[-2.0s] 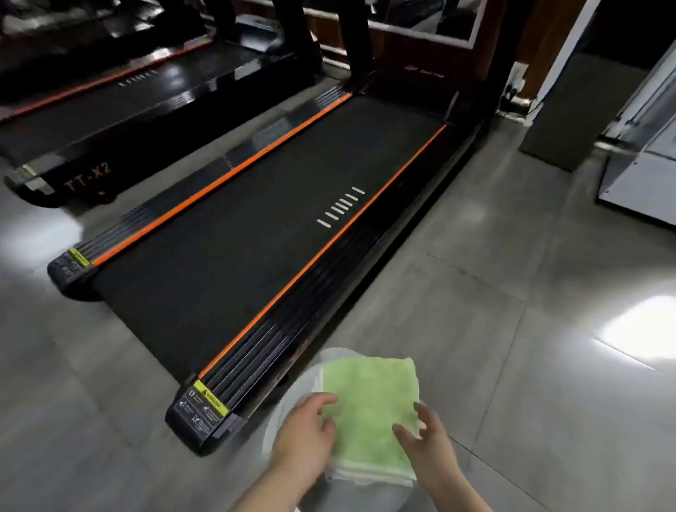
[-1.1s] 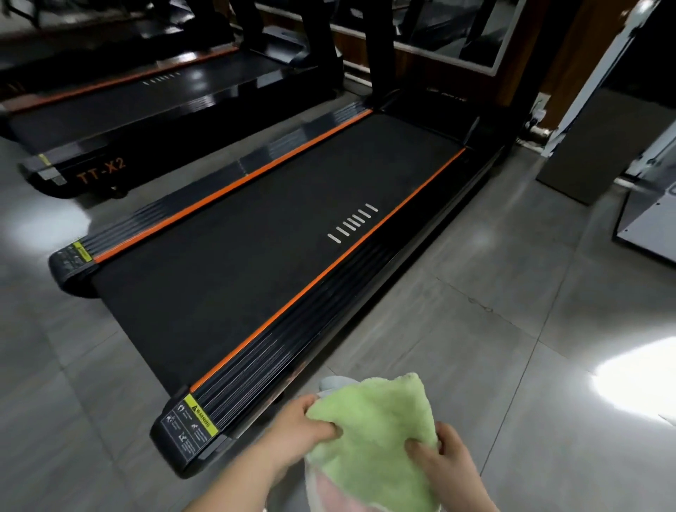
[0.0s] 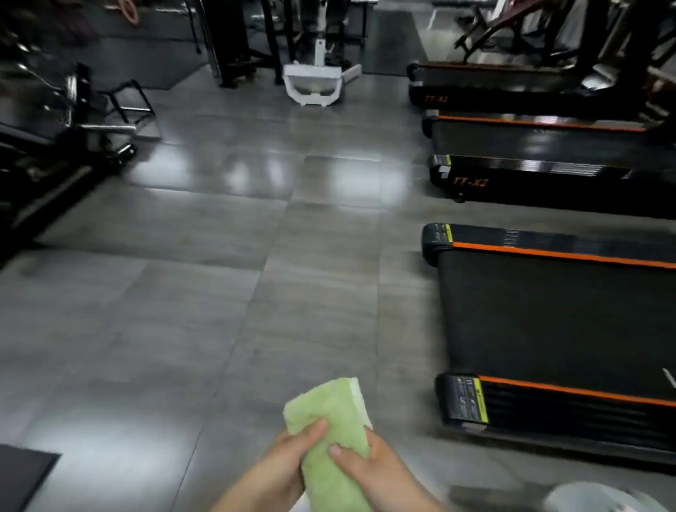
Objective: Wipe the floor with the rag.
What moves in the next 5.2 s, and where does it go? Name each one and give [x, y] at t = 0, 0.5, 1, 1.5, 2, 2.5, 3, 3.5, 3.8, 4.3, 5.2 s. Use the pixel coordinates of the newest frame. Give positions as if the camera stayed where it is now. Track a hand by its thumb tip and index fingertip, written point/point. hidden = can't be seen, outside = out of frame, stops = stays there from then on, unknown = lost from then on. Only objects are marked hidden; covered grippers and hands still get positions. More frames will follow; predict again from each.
light green rag: [333, 443] [191, 432] [349, 443] [299, 438] [286, 425] [232, 436] [228, 462] [257, 453] [297, 402] [205, 443] [260, 420]
left hand: [337, 458]/[353, 432] [194, 387]/[202, 395] [261, 432]/[260, 419] [247, 438]/[231, 429] [226, 441]/[215, 432] [197, 457]/[188, 446] [193, 455]/[188, 445] [206, 455]/[188, 445] [192, 461]/[175, 453] [179, 482]/[160, 473] [185, 476]/[167, 475]
right hand: [322, 454]/[310, 426] [175, 444]/[199, 428] [339, 444]/[352, 436] [291, 464]/[296, 432] [279, 438]/[282, 420] [230, 448]/[221, 444] [226, 466]/[222, 466] [250, 457]/[242, 453] [295, 415]/[293, 402] [202, 449]/[186, 450] [255, 435]/[247, 426]

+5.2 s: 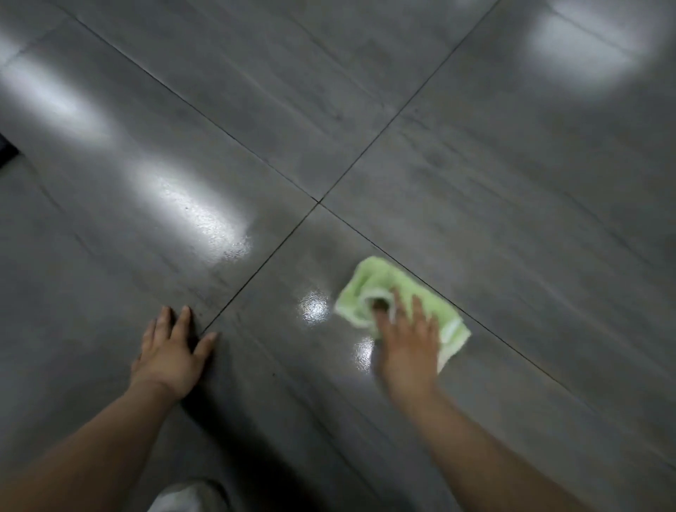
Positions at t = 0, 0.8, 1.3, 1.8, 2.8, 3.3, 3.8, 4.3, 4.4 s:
light green rag: [401, 309] [508, 410] [416, 362] [321, 236] [490, 290] [551, 350] [510, 355] [537, 300] [610, 239]
left hand: [216, 329]/[188, 301] [296, 344]/[284, 300] [271, 308]/[253, 273] [267, 281]/[236, 243] [230, 283]/[226, 255] [308, 313]/[297, 271] [300, 309]/[290, 272] [313, 231]/[321, 223] [294, 169]/[306, 165]
right hand: [384, 338]/[371, 305] [497, 448]/[483, 416] [421, 386]/[406, 356] [315, 249]/[295, 235] [464, 313]/[477, 281] [525, 371]/[538, 343] [496, 387]/[490, 337] [543, 332]/[526, 267] [602, 254]/[592, 199]

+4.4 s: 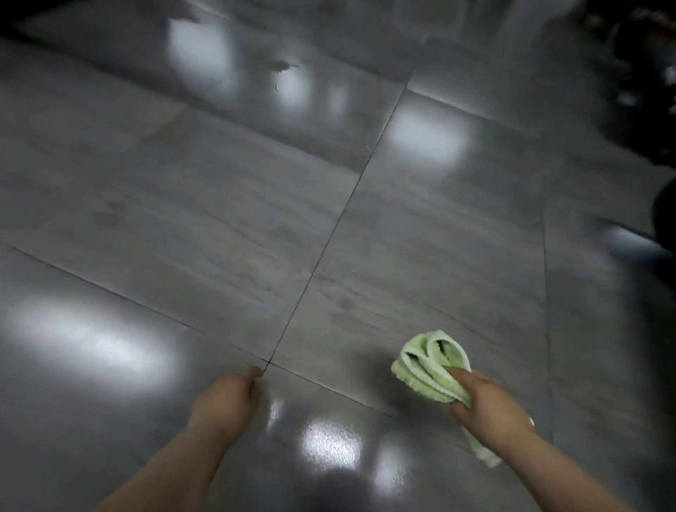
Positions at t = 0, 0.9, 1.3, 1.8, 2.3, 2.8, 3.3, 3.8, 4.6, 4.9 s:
light green rag: [444, 380] [428, 183] [425, 193] [391, 152] [393, 154] [435, 178] [404, 188] [393, 185] [296, 189] [360, 176]
left hand: [258, 377]/[263, 363] [305, 150]/[302, 146] [328, 181]/[305, 162] [326, 165]/[300, 166] [328, 164]/[300, 163] [324, 188]/[306, 167] [310, 139]/[307, 124] [304, 169]/[295, 149] [254, 197]/[246, 172] [250, 197]/[247, 170]
right hand: [441, 393]/[431, 353] [424, 189]/[433, 179] [422, 194]/[429, 194] [384, 155]/[392, 154] [387, 157]/[390, 153] [425, 184]/[433, 184] [411, 174]/[417, 180] [377, 182]/[395, 191] [289, 193]/[286, 193] [343, 176]/[357, 179]

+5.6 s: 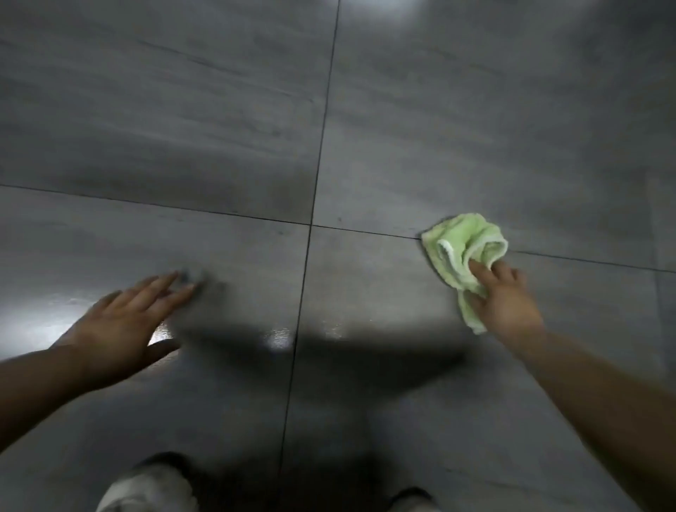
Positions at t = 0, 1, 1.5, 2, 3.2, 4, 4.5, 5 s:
light green rag: [466, 262] [456, 243] [313, 226] [226, 271] [217, 333] [344, 246] [280, 245] [113, 250]
left hand: [184, 342]/[191, 268] [264, 300]/[228, 248] [245, 298]/[179, 238] [179, 306]/[108, 273] [92, 350]/[59, 322] [145, 337]/[115, 311] [97, 347]/[61, 327] [45, 377]/[15, 363]
right hand: [466, 284]/[471, 259] [457, 271]/[463, 237] [330, 265]/[318, 223] [253, 328]/[221, 276] [256, 363]/[224, 331] [373, 245]/[391, 213] [278, 284]/[256, 256] [108, 293]/[104, 285]

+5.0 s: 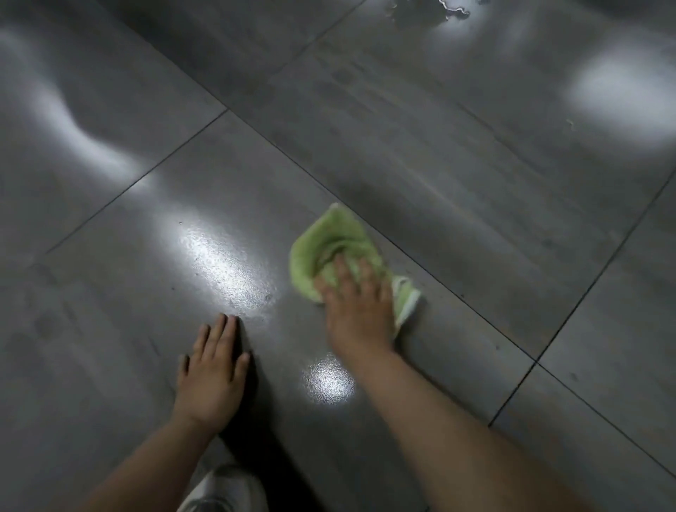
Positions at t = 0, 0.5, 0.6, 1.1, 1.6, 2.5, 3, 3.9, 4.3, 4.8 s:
light green rag: [349, 269] [342, 311] [305, 430] [396, 401] [557, 450] outside outside [612, 405] outside outside
left hand: [248, 344]/[230, 310] [225, 352]/[221, 314] [228, 353]/[222, 314] [258, 347]/[255, 309] [382, 392]/[372, 337] [438, 443]/[435, 377] [427, 429]/[408, 349] [402, 384]/[379, 314] [418, 267]/[412, 243] outside
right hand: [327, 305]/[319, 289] [331, 351]/[322, 331] [302, 449]/[287, 442] [380, 450]/[365, 414] [512, 478]/[511, 438] outside outside [573, 437]/[567, 392] [667, 453]/[659, 387] outside

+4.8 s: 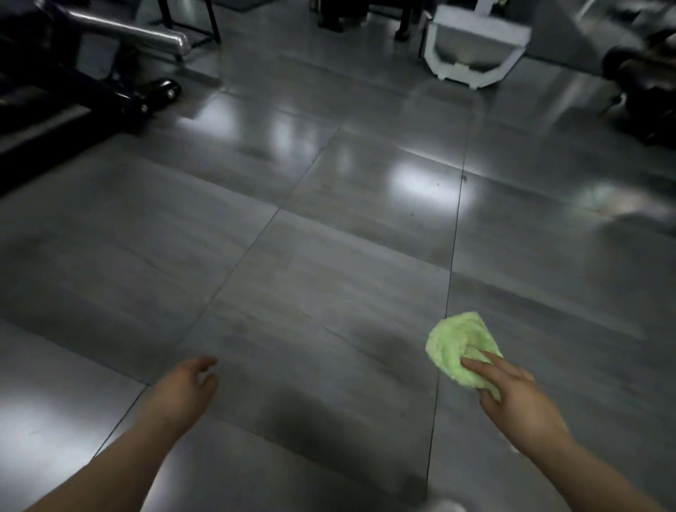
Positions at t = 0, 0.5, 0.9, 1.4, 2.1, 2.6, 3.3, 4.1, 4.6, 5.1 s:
light green rag: [467, 354] [369, 244] [342, 258] [240, 248] [245, 283] [231, 282] [135, 251] [172, 244] [135, 273] [114, 315]
left hand: [214, 377]/[215, 360] [241, 259]/[239, 253] [243, 283]/[220, 257] [234, 295]/[205, 268] [226, 318]/[191, 293] [219, 321]/[173, 301] [194, 318]/[147, 324] [153, 333]/[118, 351] [111, 399]/[73, 420] [119, 403]/[73, 417]
right hand: [477, 382]/[455, 343] [368, 265]/[360, 253] [337, 270]/[341, 258] [240, 261]/[235, 256] [260, 288]/[244, 280] [246, 290]/[230, 281] [148, 255]/[141, 255] [168, 262]/[166, 243] [155, 282]/[149, 281] [142, 320]/[123, 320]

